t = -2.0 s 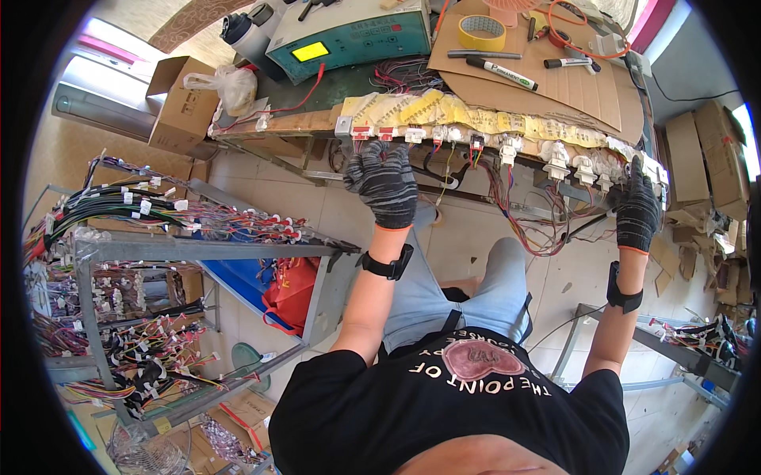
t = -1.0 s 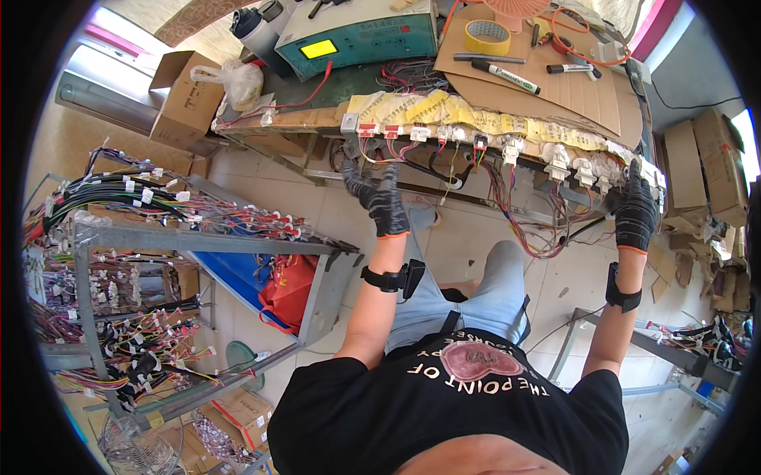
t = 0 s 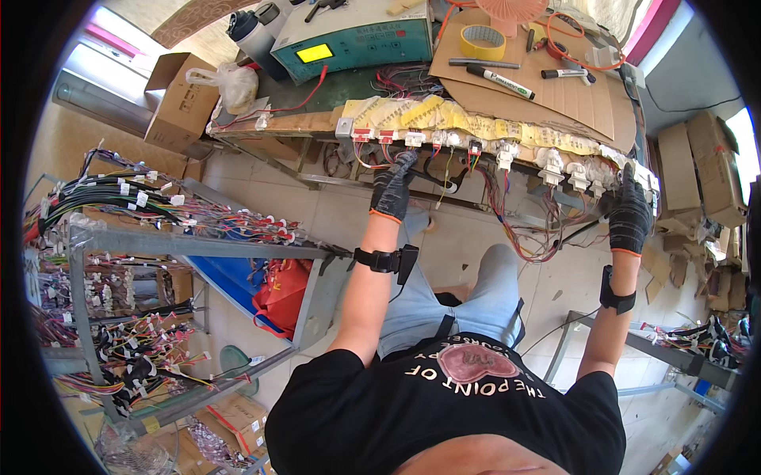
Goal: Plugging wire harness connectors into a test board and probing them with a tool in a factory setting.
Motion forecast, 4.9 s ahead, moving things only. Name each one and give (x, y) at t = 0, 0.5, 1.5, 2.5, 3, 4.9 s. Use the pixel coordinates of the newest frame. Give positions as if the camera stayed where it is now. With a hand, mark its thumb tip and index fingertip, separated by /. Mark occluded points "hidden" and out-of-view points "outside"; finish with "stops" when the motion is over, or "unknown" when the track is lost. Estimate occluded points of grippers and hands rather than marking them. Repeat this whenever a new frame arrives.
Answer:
multicolored wire harness: (517, 237) (517, 237) (517, 237) (517, 237) (517, 237) (495, 202)
white marker with black cap: (501, 82) (501, 82) (501, 82) (501, 82) (501, 82) (542, 129)
left hand: (404, 155)/(408, 151) (409, 151)/(413, 145) (411, 147)/(417, 142) (392, 142)/(396, 145) (396, 142)/(395, 143) (463, 191)/(461, 182)
right hand: (613, 196)/(631, 163) (613, 193)/(632, 163) (626, 194)/(633, 164) (627, 195)/(641, 167) (430, 162)/(424, 163) (499, 134)/(510, 137)

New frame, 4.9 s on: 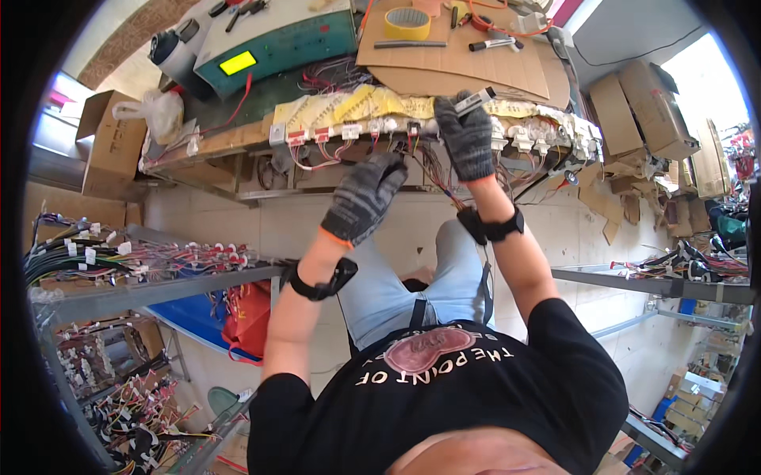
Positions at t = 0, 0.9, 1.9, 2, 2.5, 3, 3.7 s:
multicolored wire harness: (438, 180) (420, 181) (409, 236) (414, 239) (434, 294) (418, 300) (552, 329)
white marker with black cap: (473, 101) (452, 87) stops
left hand: (407, 175)/(402, 167) (394, 79)/(406, 55) (319, 359)/(342, 338) (316, 339)/(335, 306) (401, 363)/(406, 349) (403, 318)/(397, 306) (580, 344)/(585, 344)
right hand: (432, 114)/(443, 115) (396, 171)/(396, 163) (564, 124)/(571, 117) (576, 103)/(575, 99) (485, 178)/(485, 156) (588, 161)/(592, 163) (516, 363)/(517, 339)

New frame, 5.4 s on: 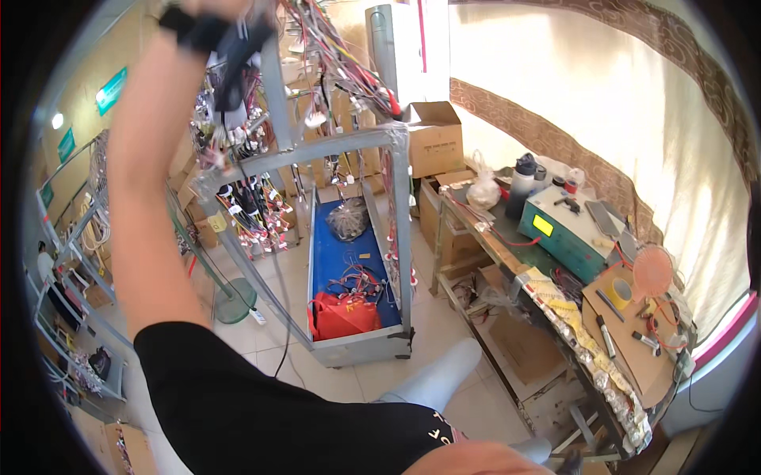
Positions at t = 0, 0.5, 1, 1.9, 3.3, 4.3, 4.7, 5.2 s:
multicolored wire harness: (312, 42) (450, 331) (488, 375) (493, 453) (428, 399) (439, 366) stops
left hand: (388, 263)/(396, 263) (451, 403)/(451, 405) (494, 462)/(496, 455) (487, 396)/(488, 396) (413, 366)/(430, 325) (431, 349)/(436, 347) (432, 349)/(435, 347) (446, 355)/(437, 353)
right hand: (538, 394)/(546, 391) (515, 382)/(504, 389) (560, 472)/(559, 463) unknown

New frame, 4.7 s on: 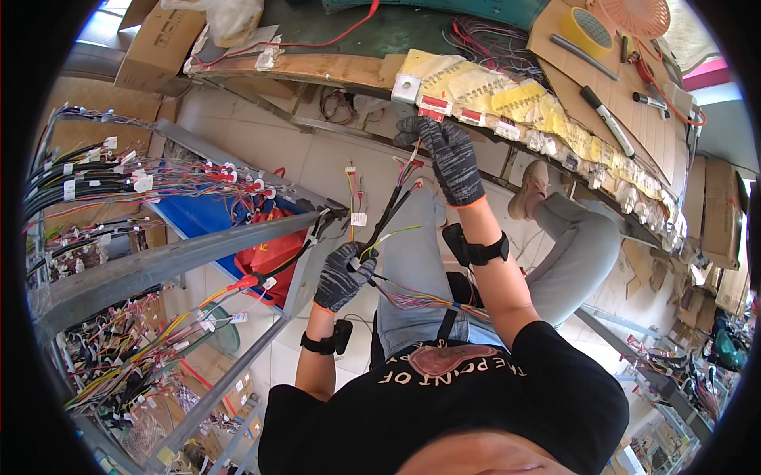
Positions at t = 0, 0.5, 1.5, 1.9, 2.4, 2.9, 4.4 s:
multicolored wire harness: (398, 291) (407, 295) (434, 292) (429, 289) (429, 289) (430, 289) (470, 287)
left hand: (372, 262)/(371, 254) (391, 251)/(380, 254) (432, 230)/(430, 243) (429, 230)/(431, 240) (427, 231)/(430, 238) (425, 228)/(430, 228) (477, 222)/(467, 243)
right hand: (424, 127)/(408, 127) (433, 137)/(426, 123) (462, 135)/(462, 134) (462, 134)/(463, 134) (466, 129)/(465, 130) (465, 142)/(457, 136) (520, 156)/(514, 153)

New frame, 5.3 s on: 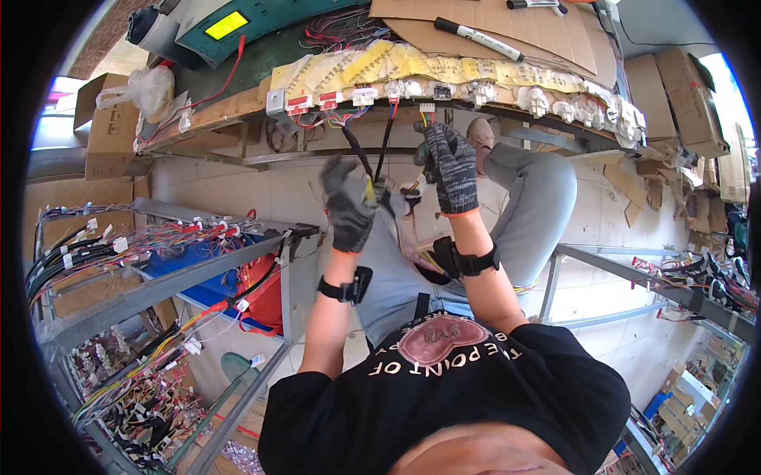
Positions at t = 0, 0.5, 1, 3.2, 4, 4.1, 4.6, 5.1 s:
multicolored wire harness: (410, 243) (414, 224) (416, 203) (509, 250) (496, 221) (500, 219) (517, 196) (531, 194)
left hand: (384, 193)/(381, 191) (470, 248)/(473, 233) (452, 223)/(458, 216) (481, 258)/(491, 241) (498, 210)/(492, 192) (500, 206)/(494, 188) (494, 166)/(480, 151) (519, 135)/(510, 126)
right hand: (432, 131)/(418, 130) (433, 126)/(430, 125) (436, 111)/(434, 119) (559, 241)/(540, 236) (519, 225)/(519, 223) (527, 219)/(536, 214) (561, 157)/(564, 148) (549, 147)/(562, 133)

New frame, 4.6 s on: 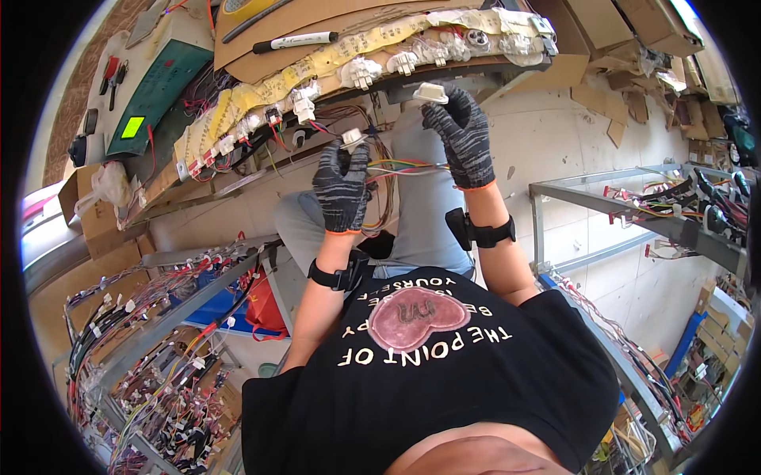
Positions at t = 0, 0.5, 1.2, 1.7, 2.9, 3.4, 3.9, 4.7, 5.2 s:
multicolored wire harness: (392, 170) (405, 162) (413, 139) (347, 186) (341, 163) (402, 165) (411, 243) (426, 219) (431, 200)
left hand: (360, 149)/(346, 139) (370, 109)/(363, 103) (360, 93)/(346, 89) (440, 189)/(427, 175) (427, 144)/(432, 132) (460, 142)/(464, 105) (499, 205)/(508, 203) (516, 179)/(520, 170) (499, 166)/(503, 155)
right hand: (429, 110)/(432, 98) (414, 105)/(423, 83) (441, 157)/(437, 142) (433, 209)/(429, 199) (449, 67)/(457, 61) (504, 132)/(502, 117) (529, 157)/(529, 142) (563, 120)/(533, 108) (556, 80)/(560, 70)

